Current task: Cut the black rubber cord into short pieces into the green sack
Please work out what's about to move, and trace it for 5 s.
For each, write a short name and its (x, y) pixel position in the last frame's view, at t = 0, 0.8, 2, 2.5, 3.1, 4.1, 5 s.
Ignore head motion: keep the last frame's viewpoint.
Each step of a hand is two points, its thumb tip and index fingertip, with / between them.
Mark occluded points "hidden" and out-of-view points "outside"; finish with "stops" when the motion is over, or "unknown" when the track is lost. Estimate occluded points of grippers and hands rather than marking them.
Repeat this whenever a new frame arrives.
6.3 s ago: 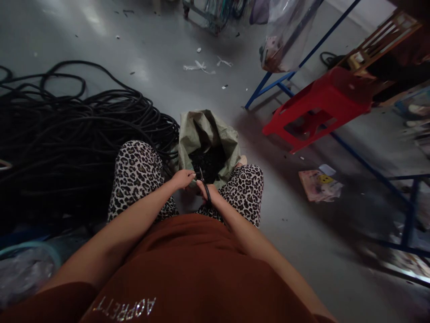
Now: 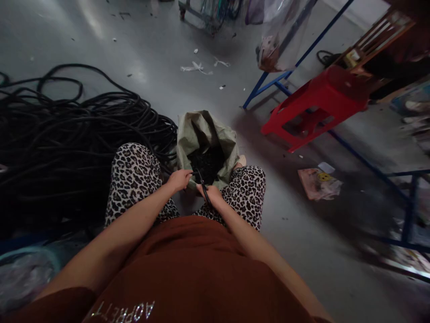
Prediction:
black-handled scissors: (204, 188) (205, 186) hidden (225, 166) (235, 158) (225, 161) (227, 173)
long black rubber cord: (193, 173) (193, 174) (199, 172) (189, 161) (176, 146) (209, 156) (207, 169)
left hand: (191, 176)/(193, 173) (191, 176)/(193, 173) (195, 173)/(198, 167) (176, 145)/(180, 152) (162, 145)/(164, 137) (203, 154)/(207, 152) (204, 172)/(206, 170)

